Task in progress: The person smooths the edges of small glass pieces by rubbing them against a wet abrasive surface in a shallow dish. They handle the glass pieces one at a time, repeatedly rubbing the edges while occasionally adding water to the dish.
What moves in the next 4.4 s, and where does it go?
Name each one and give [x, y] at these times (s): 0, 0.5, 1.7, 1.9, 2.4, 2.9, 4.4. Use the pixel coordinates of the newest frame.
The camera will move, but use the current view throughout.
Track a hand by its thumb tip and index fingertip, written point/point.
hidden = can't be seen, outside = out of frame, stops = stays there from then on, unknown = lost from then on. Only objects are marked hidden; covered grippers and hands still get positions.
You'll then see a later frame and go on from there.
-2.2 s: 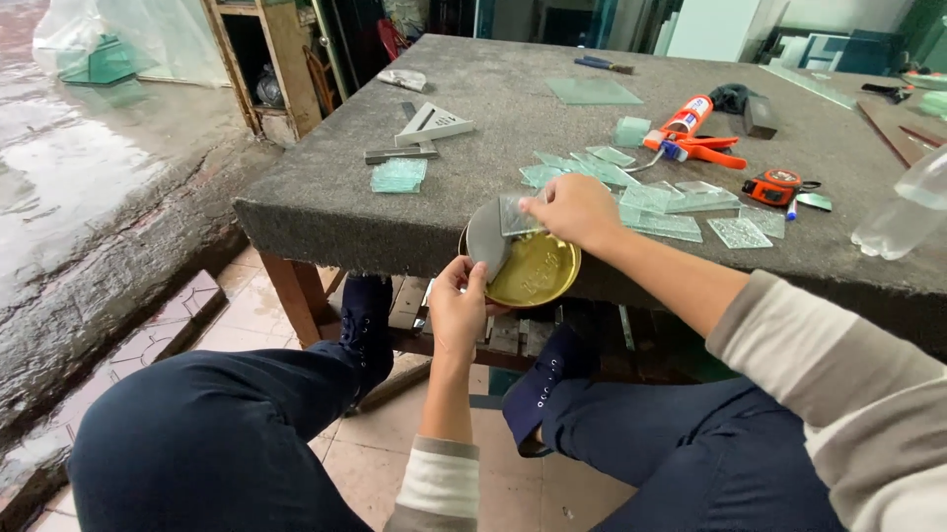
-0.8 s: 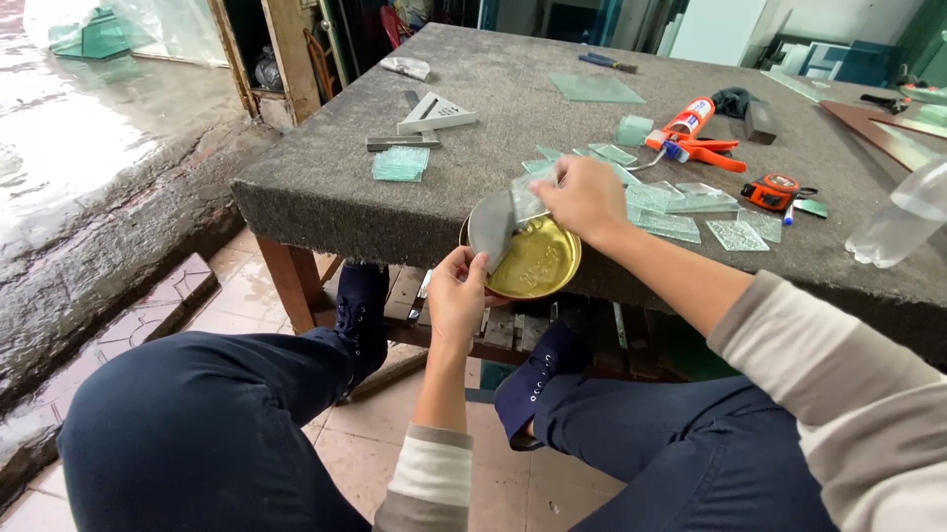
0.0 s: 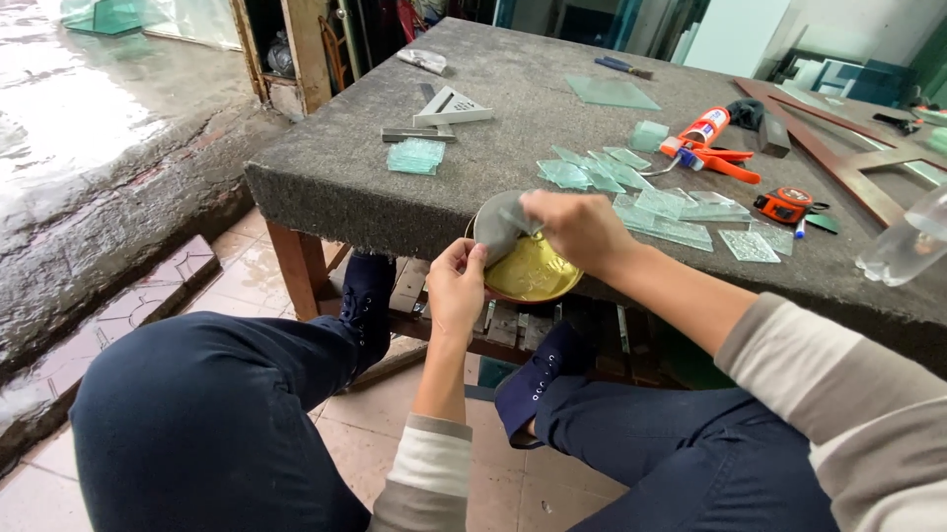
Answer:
shallow gold tin dish with red rim: [524, 257] [521, 256] [522, 253] [526, 254] [530, 255] [530, 256] [518, 202]
gray half-round abrasive disc: [499, 225] [496, 225] [497, 223] [500, 224] [503, 225] [504, 222] [497, 181]
small square glass piece: [522, 213] [519, 213] [525, 207] [515, 191] [536, 192] [542, 193] [625, 205]
left hand: [477, 250]/[485, 259] [473, 249]/[483, 258] [476, 248]/[486, 258] [475, 252]/[483, 260] [479, 251]/[487, 260] [478, 252]/[488, 262] [500, 216]/[459, 190]
right hand: [526, 220]/[530, 225] [528, 217]/[525, 222] [539, 219]/[527, 213] [523, 203]/[525, 188] [533, 187]/[542, 177] [532, 193]/[544, 181] [631, 208]/[651, 211]

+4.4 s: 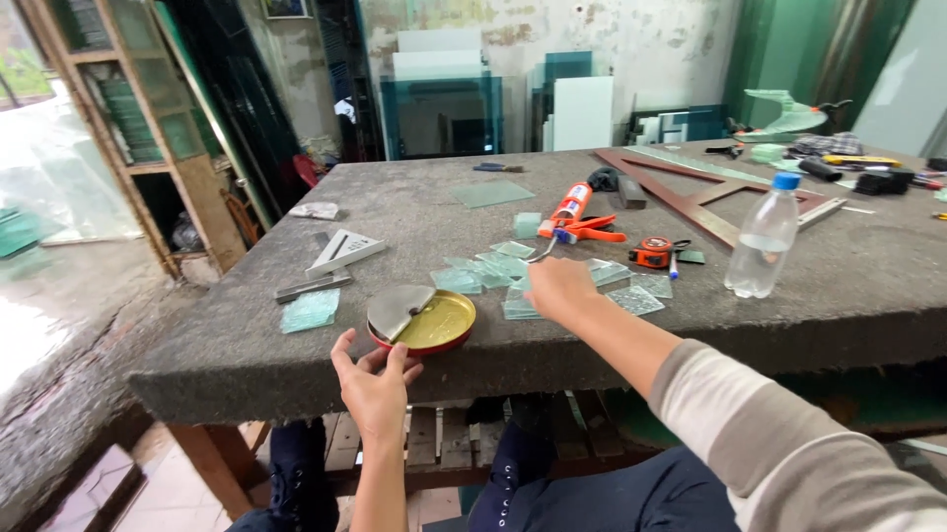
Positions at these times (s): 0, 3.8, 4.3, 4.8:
right hand: [525, 296]/[544, 293] [474, 351]/[481, 319] [479, 349]/[490, 322] [747, 176]/[843, 174]

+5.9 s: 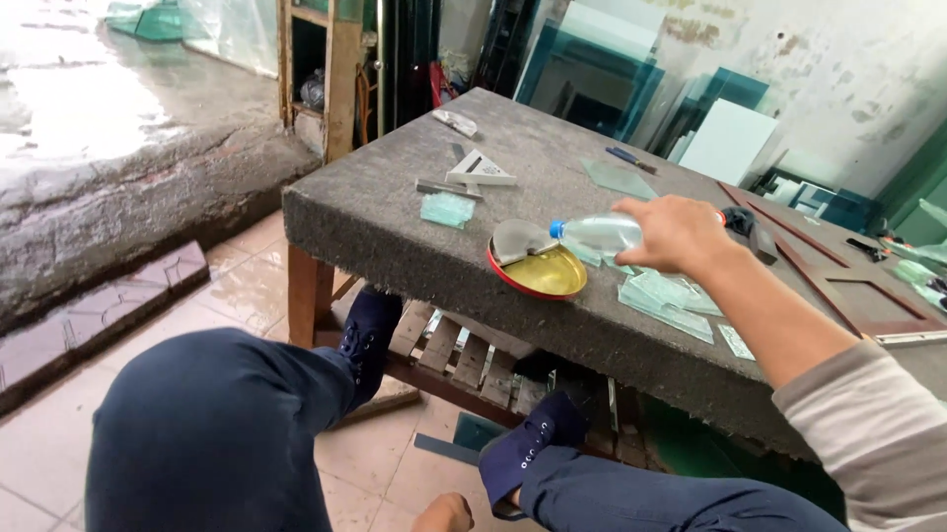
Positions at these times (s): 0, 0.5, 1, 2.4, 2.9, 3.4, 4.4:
shallow gold tin dish with red rim: [537, 267] [537, 267] [537, 267] [537, 267] [537, 267] [537, 267] [515, 277]
gray half-round abrasive disc: [518, 239] [518, 239] [518, 239] [518, 239] [518, 239] [518, 239] [498, 249]
small square glass piece: [447, 208] [447, 208] [447, 208] [447, 208] [447, 208] [421, 217] [570, 228]
clear plastic water bottle with blue cap: [616, 232] [592, 229] [587, 244] [894, 379] hidden hidden [896, 397]
right hand: [610, 260]/[614, 215] [600, 252]/[595, 209] [600, 266]/[594, 219] [895, 354]/outside [511, 233]/[507, 198] [425, 240]/[411, 216] [586, 235]/[600, 211]

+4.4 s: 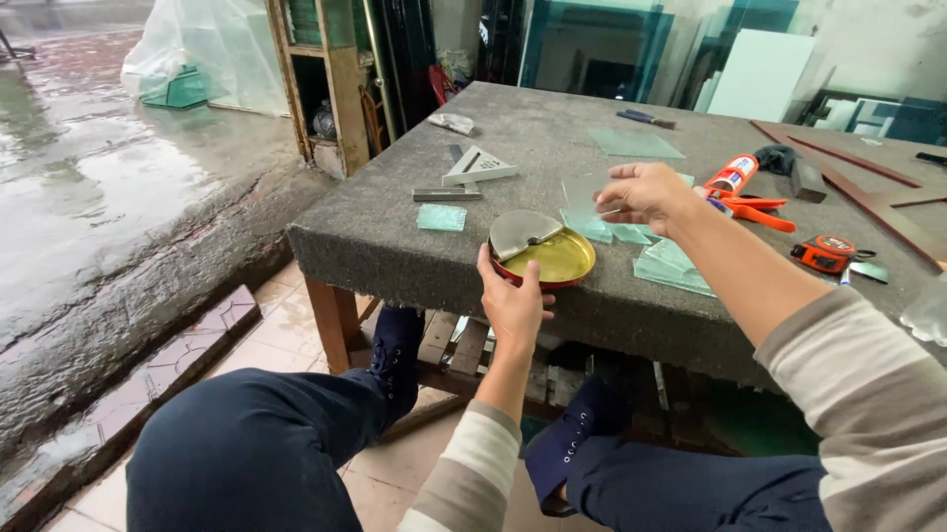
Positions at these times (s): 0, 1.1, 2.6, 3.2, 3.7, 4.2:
shallow gold tin dish with red rim: [542, 256] [545, 297] stops
gray half-round abrasive disc: [521, 232] [523, 274] stops
small square glass piece: [589, 198] [546, 263] [542, 262] [536, 270] [540, 274] [543, 269]
left hand: [531, 261]/[486, 249] [512, 306]/[520, 315] [518, 309]/[519, 308] [504, 316]/[509, 310] [506, 315]/[512, 308] [514, 315]/[520, 310]
right hand: [600, 201]/[613, 174] [552, 261]/[559, 256] [547, 263]/[554, 262] [542, 272]/[551, 263] [551, 270]/[560, 258] [557, 267]/[563, 261]

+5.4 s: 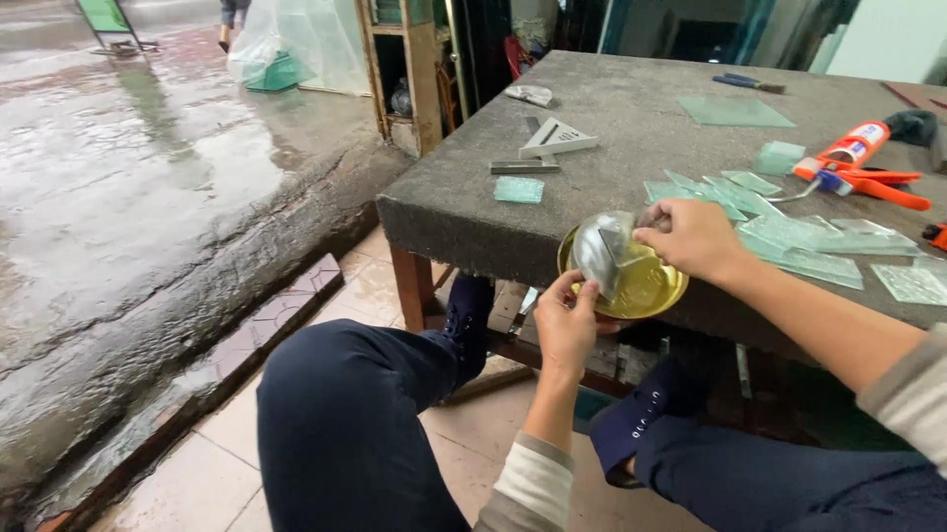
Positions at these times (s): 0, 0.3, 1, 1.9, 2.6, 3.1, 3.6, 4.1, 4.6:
shallow gold tin dish with red rim: [624, 270] [623, 269] [620, 271] [619, 268] [606, 275] stops
small square glass piece: [623, 239] [623, 236] [614, 243] [619, 211] [598, 250] [598, 250] [609, 239] [596, 250] [597, 253]
left hand: [585, 282]/[592, 277] [582, 283]/[589, 278] [580, 283]/[586, 275] [579, 279]/[587, 273] [562, 274]/[575, 271] [558, 275]/[570, 270] stops
right hand: [639, 236]/[645, 229] [637, 236]/[642, 229] [623, 243]/[629, 238] [629, 216]/[635, 208] [629, 249]/[618, 247] [622, 245]/[612, 251] [623, 244]/[616, 248] [615, 254]/[608, 255] [619, 244]/[609, 248]

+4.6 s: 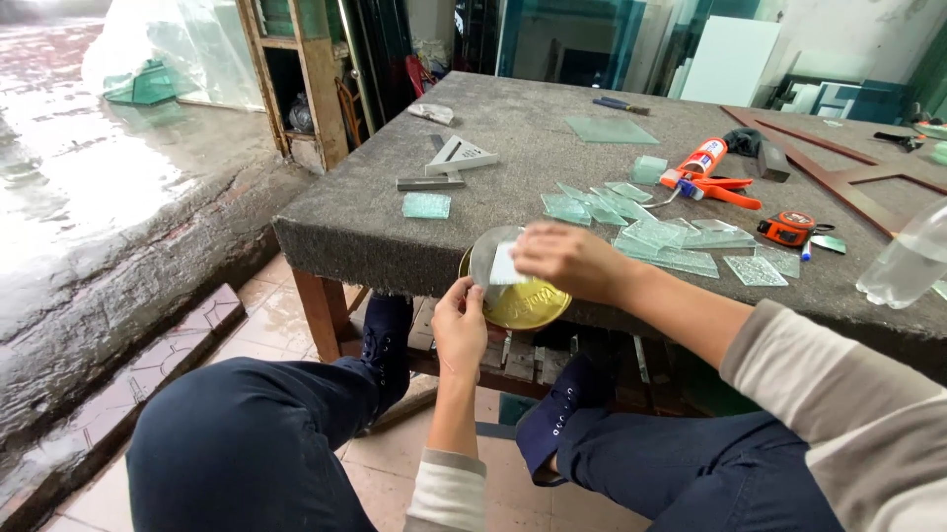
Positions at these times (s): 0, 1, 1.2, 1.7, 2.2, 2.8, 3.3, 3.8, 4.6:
right hand: [527, 253]/[519, 258] [527, 253]/[519, 259] [524, 254]/[516, 259] [526, 250]/[521, 257] [518, 257]/[508, 264] [529, 251]/[517, 256] [528, 273]/[517, 283] [532, 271]/[532, 278] [524, 239]/[515, 249]

